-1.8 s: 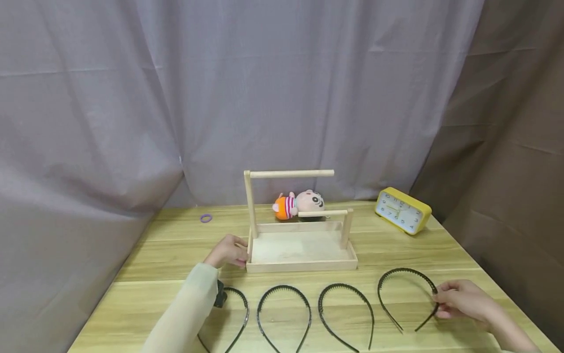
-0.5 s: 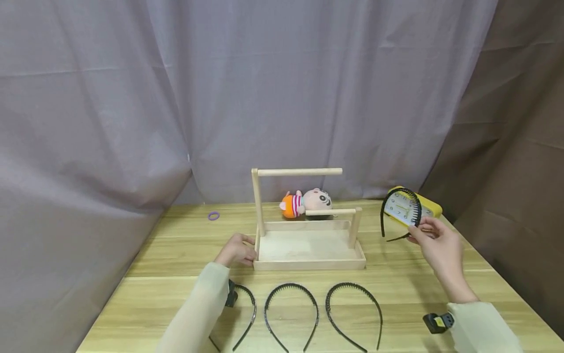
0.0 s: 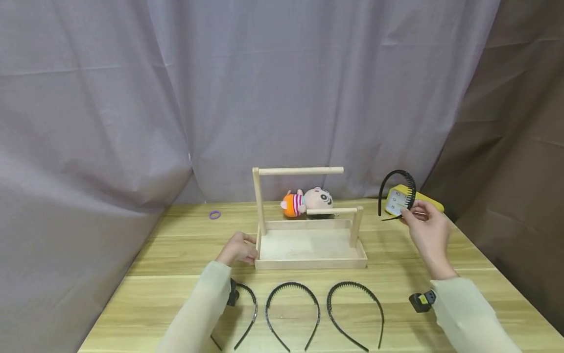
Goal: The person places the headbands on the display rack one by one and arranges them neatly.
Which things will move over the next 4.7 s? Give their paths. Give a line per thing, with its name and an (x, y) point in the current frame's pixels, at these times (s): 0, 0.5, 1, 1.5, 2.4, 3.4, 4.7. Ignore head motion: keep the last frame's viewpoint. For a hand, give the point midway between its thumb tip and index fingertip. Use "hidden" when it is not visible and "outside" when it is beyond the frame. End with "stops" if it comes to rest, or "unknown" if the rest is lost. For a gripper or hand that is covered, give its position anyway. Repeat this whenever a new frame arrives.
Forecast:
black toothed headband: (405, 175) (392, 168) (380, 169) (368, 165) (347, 162) (328, 167) (308, 168)
right hand: (413, 207) (401, 198) (389, 196) (377, 192) (357, 189) (338, 192) (319, 192)

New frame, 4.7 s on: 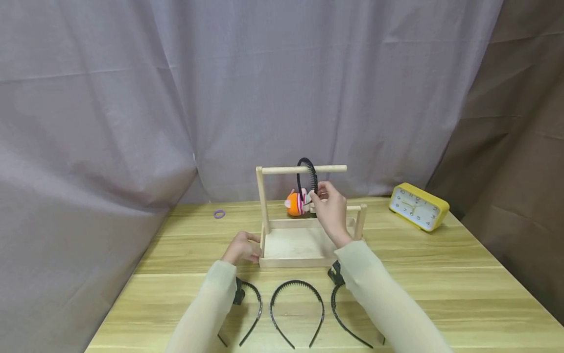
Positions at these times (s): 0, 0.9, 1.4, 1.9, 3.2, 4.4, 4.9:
black toothed headband: (311, 167) (297, 168) (287, 170) (277, 172) (269, 178) stops
right hand: (322, 190) (307, 193) (299, 193) (290, 194) (300, 206) (332, 227) (348, 242)

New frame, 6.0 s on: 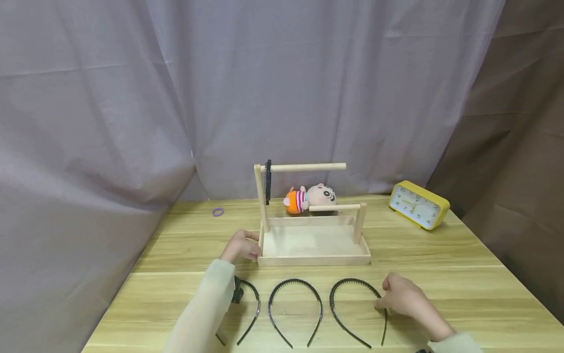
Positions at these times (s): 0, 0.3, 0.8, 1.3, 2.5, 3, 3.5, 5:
black toothed headband: (353, 280) (353, 280) (355, 273) (354, 239) (385, 193) (389, 174) (383, 162) (358, 153)
right hand: (386, 294) (387, 297) (388, 289) (385, 263) (405, 232) (405, 214) (396, 198) (368, 182)

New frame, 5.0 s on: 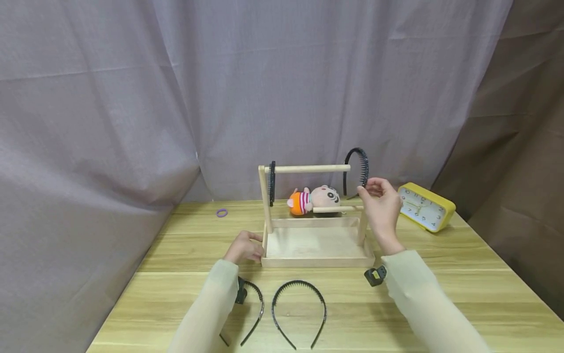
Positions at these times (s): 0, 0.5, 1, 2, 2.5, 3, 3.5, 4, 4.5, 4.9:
black toothed headband: (362, 155) (349, 156) (336, 160) (313, 166) (305, 169) (297, 169) (295, 173) stops
right hand: (372, 184) (358, 183) (345, 187) (324, 192) (316, 193) (309, 194) (304, 196) (318, 214) (321, 262) (330, 296)

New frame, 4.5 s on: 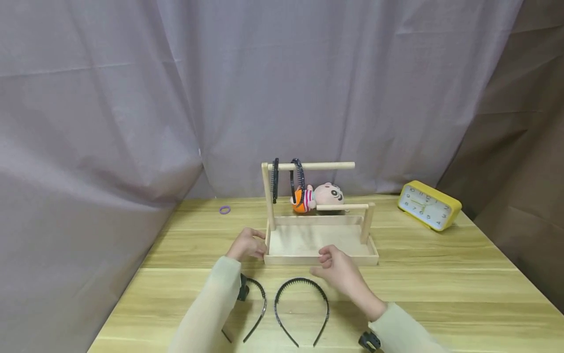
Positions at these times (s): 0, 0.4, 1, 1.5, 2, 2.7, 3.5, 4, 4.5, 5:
black toothed headband: (301, 279) (301, 279) (301, 277) (301, 258) (307, 237) (311, 222) (317, 208) (322, 203) (328, 203) (335, 201)
right hand: (324, 260) (333, 294) (332, 293) (331, 280) (332, 266) (333, 252) (333, 238) (337, 234) (341, 233) (346, 231)

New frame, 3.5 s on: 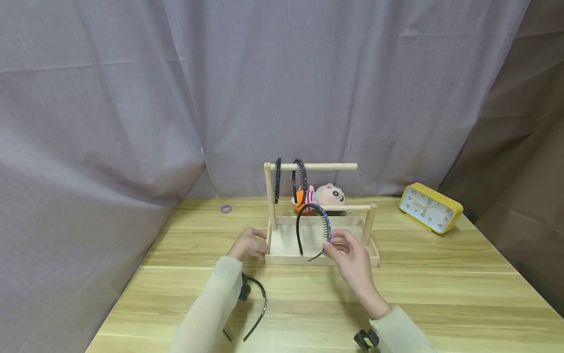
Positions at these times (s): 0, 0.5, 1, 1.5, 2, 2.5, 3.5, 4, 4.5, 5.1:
black toothed headband: (319, 209) (324, 204) (330, 203) (337, 202) (344, 205) (352, 205) (360, 207) stops
right hand: (335, 239) (339, 235) (342, 234) (348, 232) (353, 233) (361, 233) (369, 234) (373, 237) (370, 245) (336, 262)

